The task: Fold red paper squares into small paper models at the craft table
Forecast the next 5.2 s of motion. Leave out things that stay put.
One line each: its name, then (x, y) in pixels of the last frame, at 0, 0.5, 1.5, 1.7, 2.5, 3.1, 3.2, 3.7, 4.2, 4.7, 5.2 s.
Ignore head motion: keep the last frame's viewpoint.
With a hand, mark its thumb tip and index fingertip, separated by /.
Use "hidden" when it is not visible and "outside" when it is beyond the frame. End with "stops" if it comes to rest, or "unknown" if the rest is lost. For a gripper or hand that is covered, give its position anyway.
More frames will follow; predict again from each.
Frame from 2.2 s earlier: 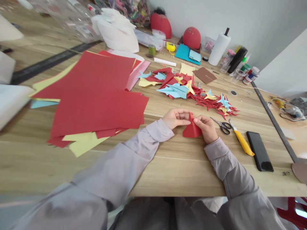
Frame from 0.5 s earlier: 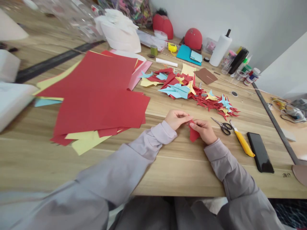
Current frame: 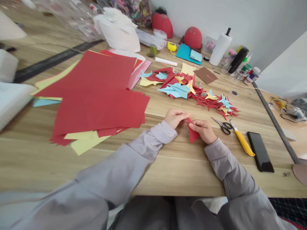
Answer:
small folded red paper model: (192, 131) (193, 132) (194, 130) (193, 129) (192, 125) (191, 125) (192, 124) (192, 123) (193, 120) (193, 118) (188, 114)
left hand: (193, 114)/(189, 121) (197, 121)/(191, 121) (194, 116)/(190, 110) (194, 116)/(189, 110) (193, 109)/(188, 105) (191, 107)/(186, 106) (188, 103)/(185, 104) (191, 112)/(187, 109) (193, 114)/(189, 109) (192, 110)/(186, 107) (185, 106)/(177, 106)
right hand: (189, 124)/(189, 130) (188, 124)/(190, 131) (191, 121)/(190, 129) (190, 121)/(189, 129) (190, 114)/(188, 122) (190, 114)/(189, 123) (189, 114)/(189, 122) (191, 116)/(190, 125) (190, 118)/(191, 126) (197, 112)/(196, 124) (194, 119)/(194, 109)

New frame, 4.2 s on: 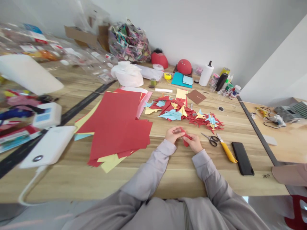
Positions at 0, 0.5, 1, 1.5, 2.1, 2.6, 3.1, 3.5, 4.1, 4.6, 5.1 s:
small folded red paper model: (186, 137) (185, 136) (182, 133) (189, 130) (189, 136) (189, 135) (188, 134) stops
left hand: (185, 133)/(182, 128) (184, 130)/(180, 127) (179, 128)/(173, 127) (186, 134)/(184, 128) (186, 137)/(187, 136) (186, 137)/(186, 136) (185, 134)/(185, 135) (185, 133)/(184, 134) (187, 133)/(184, 134) (186, 132)/(183, 134) (187, 138)/(184, 134)
right hand: (183, 137)/(184, 142) (188, 132)/(188, 140) (187, 137)/(186, 128) (189, 132)/(189, 135) (187, 135)/(187, 133) stops

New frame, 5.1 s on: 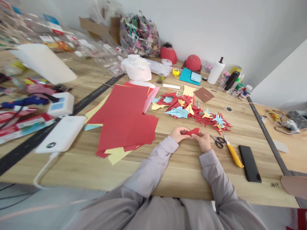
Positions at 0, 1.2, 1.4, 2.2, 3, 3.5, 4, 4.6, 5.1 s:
right hand: (191, 135)/(193, 135) (192, 135)/(195, 127) (190, 136)/(190, 133) (192, 134)/(192, 136) (191, 135)/(192, 133) (190, 136)/(190, 134) (191, 135)/(192, 133) stops

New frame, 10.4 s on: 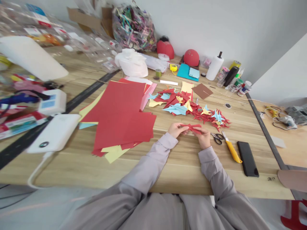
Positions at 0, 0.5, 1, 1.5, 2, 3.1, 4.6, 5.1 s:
right hand: (193, 131)/(193, 128) (191, 132)/(191, 129) (193, 130)/(192, 129) (195, 128)/(194, 130) (192, 131)/(192, 130) (188, 134)/(191, 127) (193, 131)/(194, 130) (199, 135)/(193, 126)

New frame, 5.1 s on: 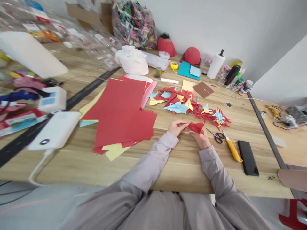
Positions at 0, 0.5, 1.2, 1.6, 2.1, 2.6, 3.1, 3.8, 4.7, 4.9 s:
small folded red paper model: (196, 127) (199, 128) (199, 129) (199, 129) (199, 129) (199, 131) (193, 130) (192, 136) (191, 131) (191, 131)
left hand: (190, 125)/(189, 124) (194, 130)/(192, 127) (194, 130)/(191, 131) (191, 126)/(189, 127) (194, 130)/(192, 127) (194, 131)/(192, 131) (192, 126)/(189, 126) (193, 131)/(190, 130) (191, 127)/(189, 126) (192, 128)/(189, 127)
right hand: (200, 134)/(193, 124) (195, 127)/(195, 129) (192, 129)/(193, 132) (195, 127)/(196, 130) (194, 129)/(195, 131) (193, 130)/(193, 131) (193, 129)/(195, 128) (191, 131)/(192, 134) (190, 131)/(191, 131) (190, 131)/(190, 132)

